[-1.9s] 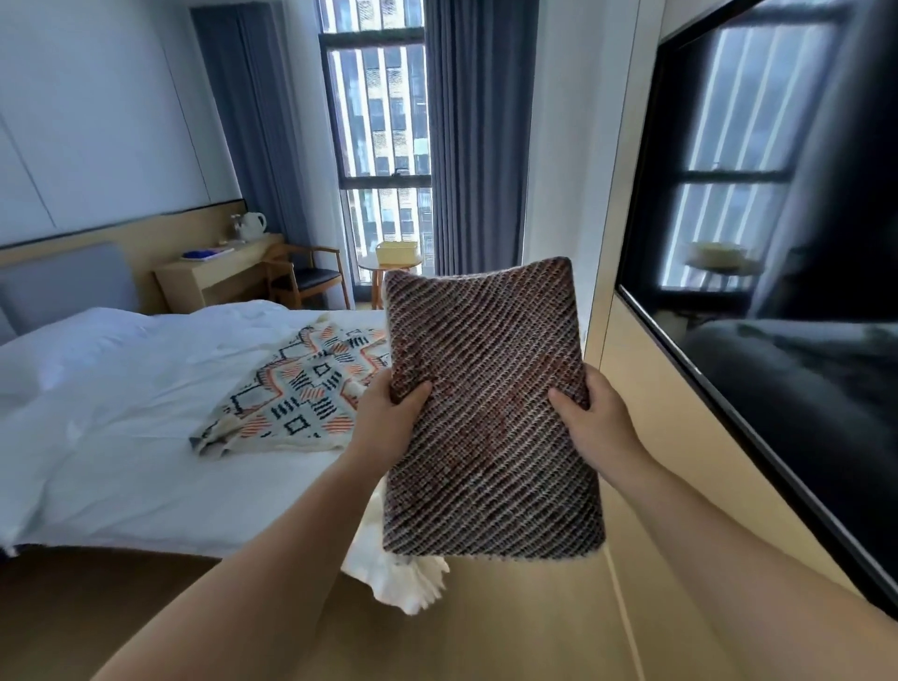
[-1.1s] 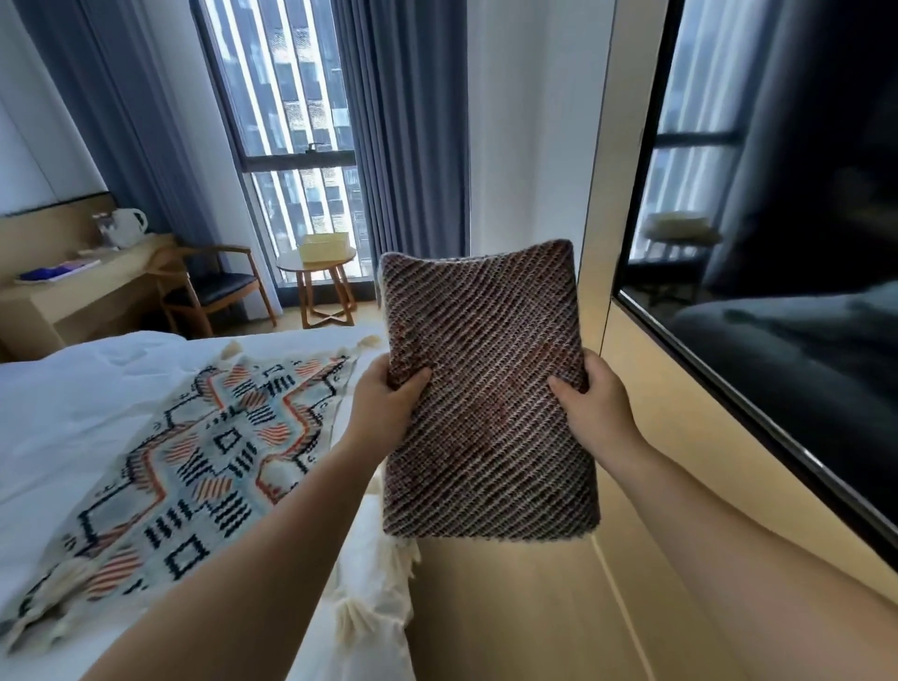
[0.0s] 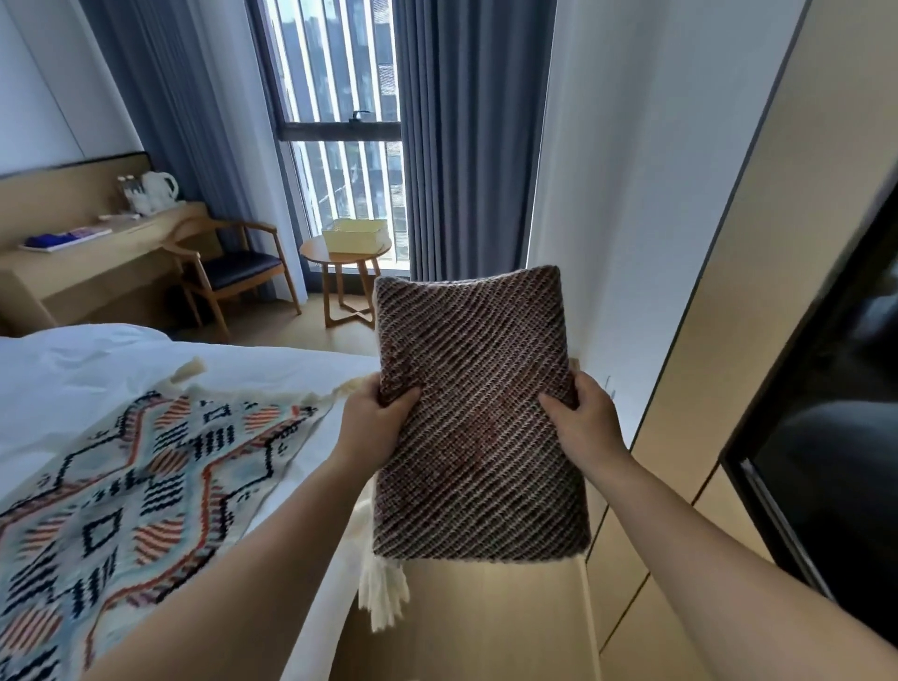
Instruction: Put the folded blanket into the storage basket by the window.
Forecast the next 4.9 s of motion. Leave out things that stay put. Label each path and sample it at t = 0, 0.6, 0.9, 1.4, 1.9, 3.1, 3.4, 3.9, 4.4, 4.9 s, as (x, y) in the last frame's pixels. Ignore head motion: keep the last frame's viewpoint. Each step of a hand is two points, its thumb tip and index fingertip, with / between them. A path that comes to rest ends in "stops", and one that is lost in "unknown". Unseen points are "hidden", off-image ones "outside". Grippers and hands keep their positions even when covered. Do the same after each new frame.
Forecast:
folded brown knit blanket: (477, 414) (462, 283) (462, 261) (464, 220) (446, 210) (418, 170) (404, 168) (372, 162) (357, 171) (357, 213)
left hand: (417, 389)/(409, 378) (426, 261)/(423, 258) (433, 243)/(430, 241) (440, 211)/(434, 210) (427, 201)/(423, 199) (404, 170)/(399, 172) (390, 167)/(385, 169) (360, 163)/(357, 163) (346, 176)/(343, 175) (348, 218)/(344, 222)
right hand: (539, 389)/(544, 367) (498, 263)/(503, 258) (491, 242)/(494, 240) (486, 209)/(486, 204) (464, 199)/(463, 196) (427, 167)/(425, 165) (411, 164)/(409, 162) (382, 160)/(381, 159) (365, 171)/(364, 170) (359, 208)/(357, 208)

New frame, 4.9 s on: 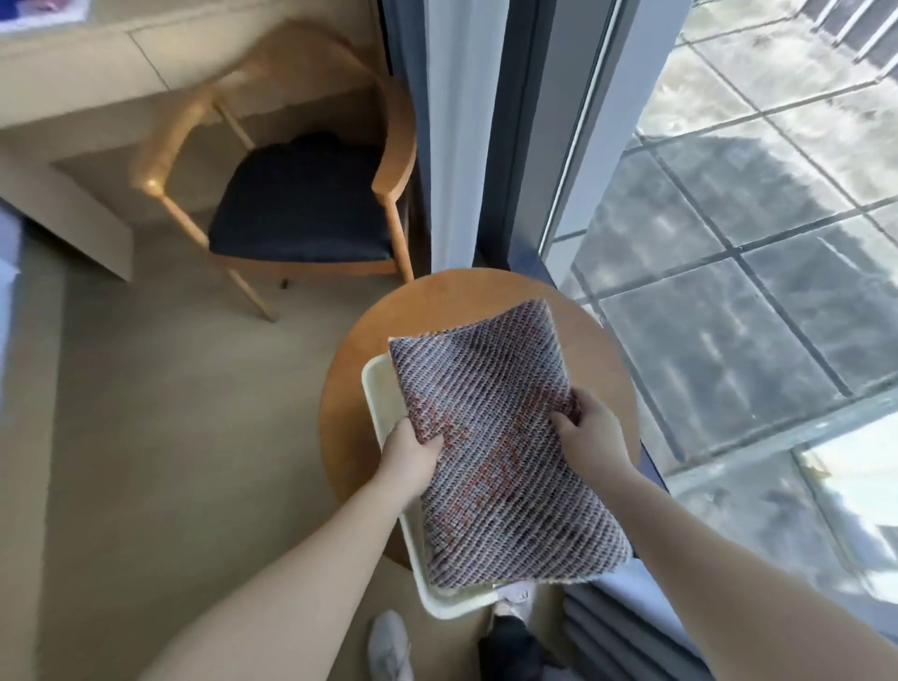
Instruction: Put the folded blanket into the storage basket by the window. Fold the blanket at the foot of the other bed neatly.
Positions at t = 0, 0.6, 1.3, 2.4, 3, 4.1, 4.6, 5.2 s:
folded brown knit blanket: (498, 449) (472, 459) (468, 454) (380, 636) (380, 636) hidden hidden hidden
left hand: (441, 435)/(429, 426) (431, 441)/(409, 391) (463, 471)/(433, 444) (265, 421)/(248, 365) outside unknown
right hand: (553, 411)/(550, 399) (518, 430)/(498, 380) (486, 466)/(500, 422) (389, 458)/(409, 412) outside/(15, 667) unknown

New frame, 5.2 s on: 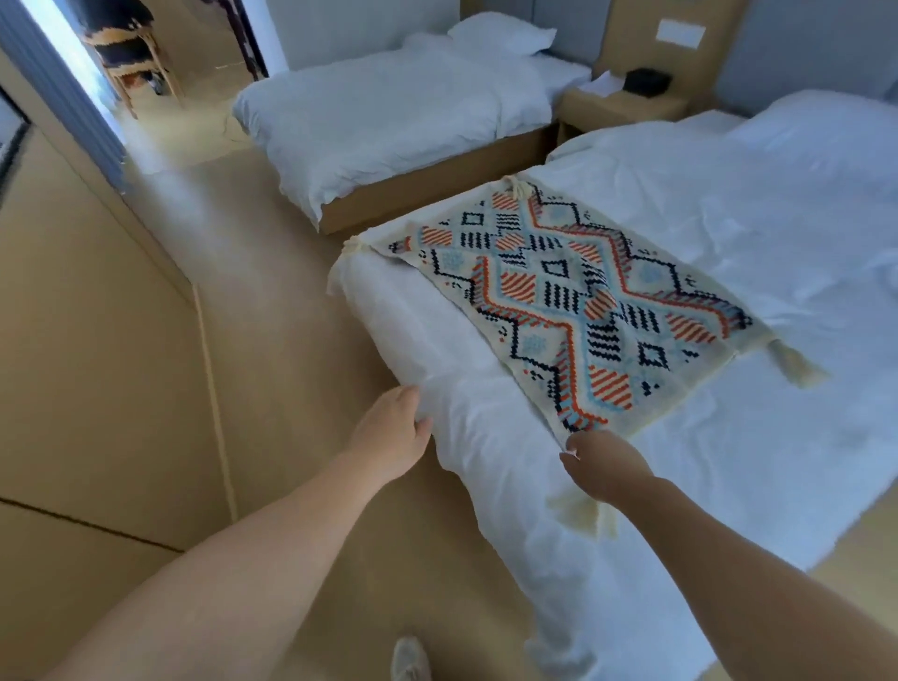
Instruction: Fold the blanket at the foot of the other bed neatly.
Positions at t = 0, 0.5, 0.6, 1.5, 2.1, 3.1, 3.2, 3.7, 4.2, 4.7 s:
geometric patterned blanket with tassels: (568, 295) (568, 295) (568, 295) (547, 303) (549, 320) (549, 320) (559, 329) (570, 308) (552, 310) (530, 316)
left hand: (431, 408)/(420, 382) (518, 380)/(528, 358) (527, 381)/(537, 361) (532, 424)/(549, 436) (570, 377)/(577, 357) (659, 353)/(665, 335) (657, 355)/(664, 337) (670, 320)/(671, 311) (653, 276)/(658, 278) (592, 322)/(593, 322)
right hand: (562, 449)/(566, 446) (591, 455)/(599, 456) (592, 456)/(600, 457) (616, 505)/(608, 495) (595, 414)/(618, 408) (766, 344)/(785, 333) (765, 340)/(767, 339) (774, 333)/(770, 331) (746, 346)/(748, 346) (700, 426)/(697, 420)

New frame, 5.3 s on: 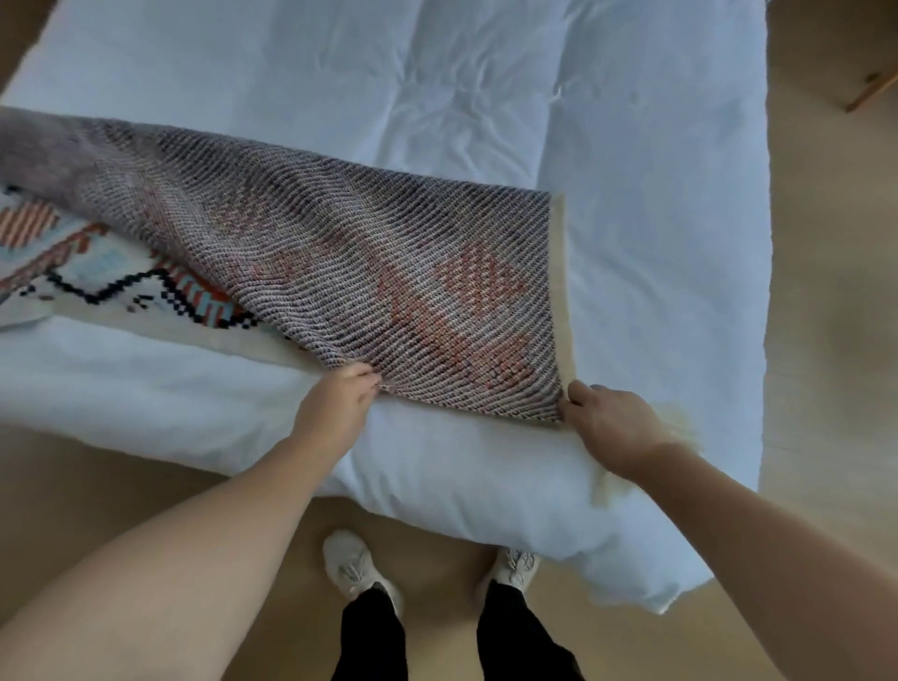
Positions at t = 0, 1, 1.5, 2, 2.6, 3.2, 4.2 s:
geometric patterned blanket with tassels: (309, 274) (309, 246) (309, 246) (309, 246) (287, 269) (289, 258) (261, 250)
left hand: (372, 387)/(378, 375) outside outside outside (7, 333)/(37, 329) (72, 185)/(71, 144) outside/(3, 113)
right hand: (591, 427)/(579, 419) (96, 350)/(122, 356) (59, 298)/(86, 307) (119, 336)/(135, 332) (127, 344)/(138, 341) (157, 214)/(147, 168) (48, 219)/(30, 143)

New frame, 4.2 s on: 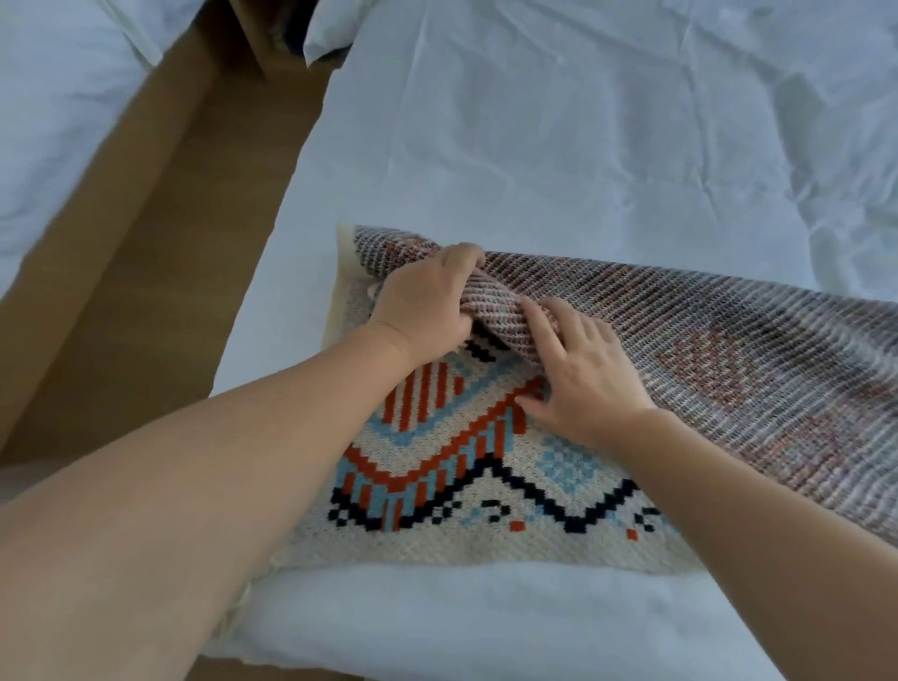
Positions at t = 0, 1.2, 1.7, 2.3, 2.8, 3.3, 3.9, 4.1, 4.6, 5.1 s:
geometric patterned blanket with tassels: (617, 386) (568, 371) (586, 384) (637, 402) (644, 390) (659, 393) (634, 413) (650, 425) stops
left hand: (460, 302)/(477, 258) (206, 428)/(240, 411) (225, 528)/(264, 509) (503, 577)/(509, 511) (598, 510)/(631, 455) (711, 498)/(694, 460) (817, 601)/(789, 513) outside/(867, 521) outside outside
right hand: (514, 393)/(524, 297) (447, 424)/(421, 406) (593, 526)/(570, 471) (655, 559)/(651, 496) (895, 511)/(882, 474) outside outside outside outside outside

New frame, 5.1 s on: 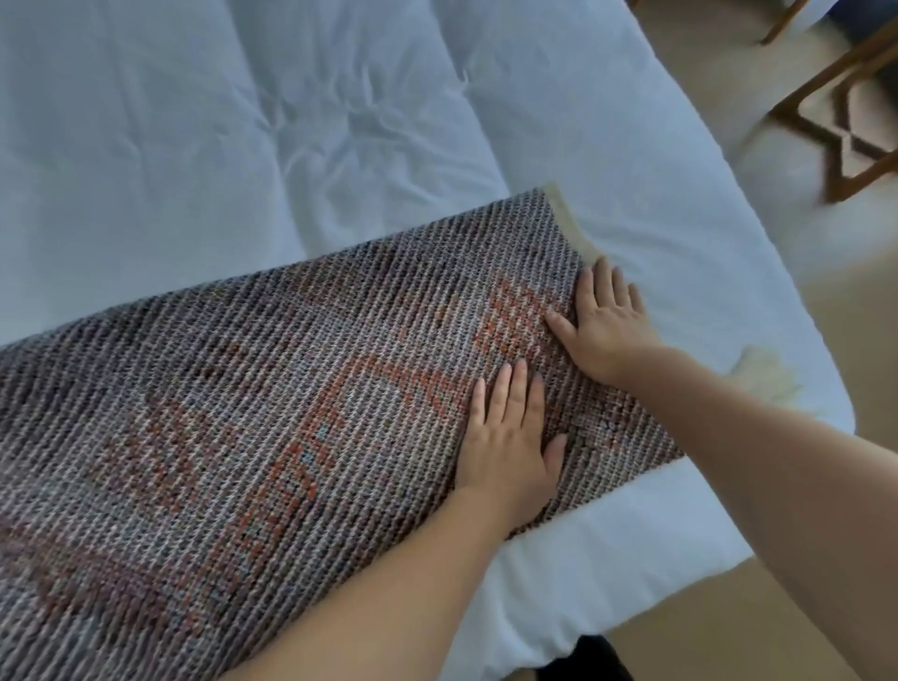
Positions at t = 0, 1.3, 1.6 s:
geometric patterned blanket with tassels: (267, 449) (243, 440) (60, 538)
left hand: (559, 427)/(530, 366) (742, 530)/(734, 525) unknown
right hand: (547, 311)/(585, 264) outside/(622, 5) outside

